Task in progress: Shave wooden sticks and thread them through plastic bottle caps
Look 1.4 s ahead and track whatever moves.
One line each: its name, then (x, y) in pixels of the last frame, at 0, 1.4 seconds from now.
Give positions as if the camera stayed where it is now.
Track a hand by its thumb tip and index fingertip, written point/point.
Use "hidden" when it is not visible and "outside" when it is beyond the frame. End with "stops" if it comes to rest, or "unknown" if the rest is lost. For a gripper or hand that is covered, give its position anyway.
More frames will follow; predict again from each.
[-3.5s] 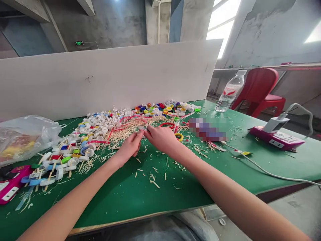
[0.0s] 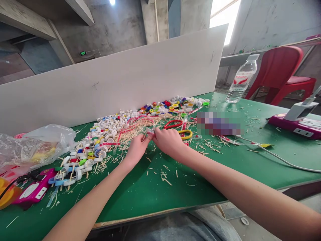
left hand: (153, 134)/(145, 143) (157, 135)/(151, 142)

